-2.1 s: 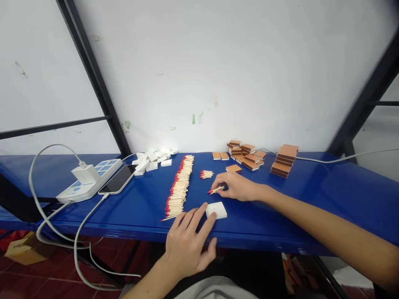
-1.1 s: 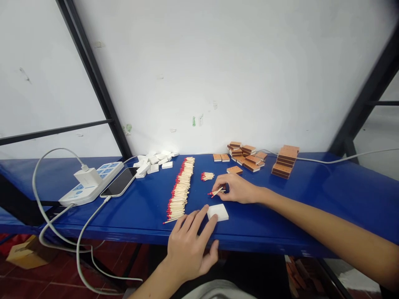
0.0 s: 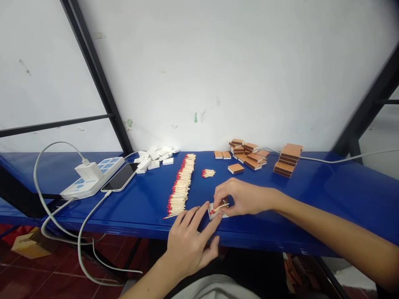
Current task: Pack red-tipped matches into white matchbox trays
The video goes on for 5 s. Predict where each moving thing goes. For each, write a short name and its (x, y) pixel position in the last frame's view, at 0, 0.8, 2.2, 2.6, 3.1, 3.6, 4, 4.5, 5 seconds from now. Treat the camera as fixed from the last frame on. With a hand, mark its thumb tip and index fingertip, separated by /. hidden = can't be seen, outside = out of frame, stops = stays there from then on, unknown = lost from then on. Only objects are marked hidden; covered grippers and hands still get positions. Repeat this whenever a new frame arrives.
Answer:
right hand: (222, 212)/(216, 214) (218, 200)/(222, 197) (219, 214)/(223, 215) (223, 210)/(223, 213) (223, 214)/(225, 214) (220, 209)/(218, 210) (222, 211)/(218, 215) (216, 212)/(211, 213) (215, 214)/(212, 214)

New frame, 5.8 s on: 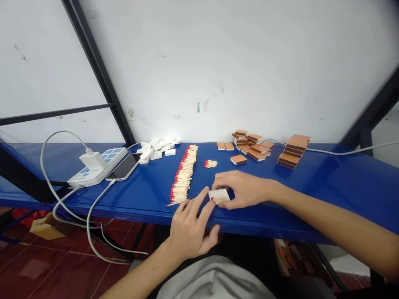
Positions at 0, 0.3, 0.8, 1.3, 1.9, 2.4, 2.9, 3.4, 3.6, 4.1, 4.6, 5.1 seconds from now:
white matchbox tray: (219, 196) (219, 177) (217, 180) (223, 181) (233, 182) (233, 182) (233, 182) (235, 180) (222, 180) (213, 190) stops
small bunch of red-tipped matches: (219, 199) (220, 179) (218, 182) hidden hidden (234, 181) (234, 181) (234, 181) (223, 181) (213, 192) stops
single red-tipped match: hidden hidden (209, 191) (206, 190) (211, 179) (214, 172) stops
right hand: (221, 204)/(216, 193) (221, 184)/(214, 174) (218, 186)/(213, 175) (212, 191)/(204, 186) (213, 172)/(214, 175) (222, 159)/(222, 164) (228, 168)/(232, 173) (230, 184)/(238, 177) (223, 185)/(222, 176) (214, 197)/(208, 185) (214, 201)/(211, 188) (218, 191)/(217, 193)

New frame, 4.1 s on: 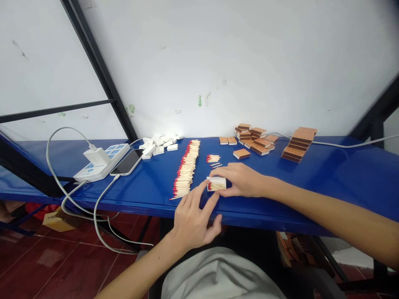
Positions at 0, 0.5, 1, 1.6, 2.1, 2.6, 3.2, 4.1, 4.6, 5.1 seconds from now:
right hand: (217, 191)/(211, 180) (217, 195)/(214, 183) (221, 185)/(220, 187) (223, 188)/(216, 191) (221, 186)/(220, 187) (223, 188)/(218, 191) (226, 184)/(212, 176) (219, 164)/(218, 165) (219, 166)/(220, 169) (218, 162)/(212, 162)

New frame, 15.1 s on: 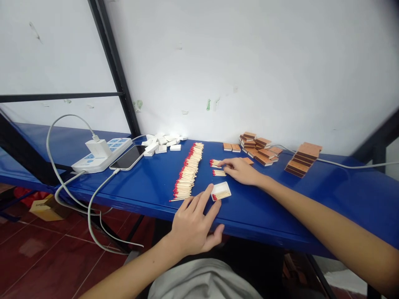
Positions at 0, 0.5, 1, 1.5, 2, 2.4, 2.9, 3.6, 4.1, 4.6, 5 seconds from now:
right hand: (225, 169)/(217, 169) (217, 166)/(216, 168) (220, 167)/(217, 169) (220, 169)/(216, 170) (220, 176)/(216, 169) (220, 176)/(216, 169) (220, 172)/(215, 169) (220, 171)/(215, 169) (218, 169)/(213, 167) stops

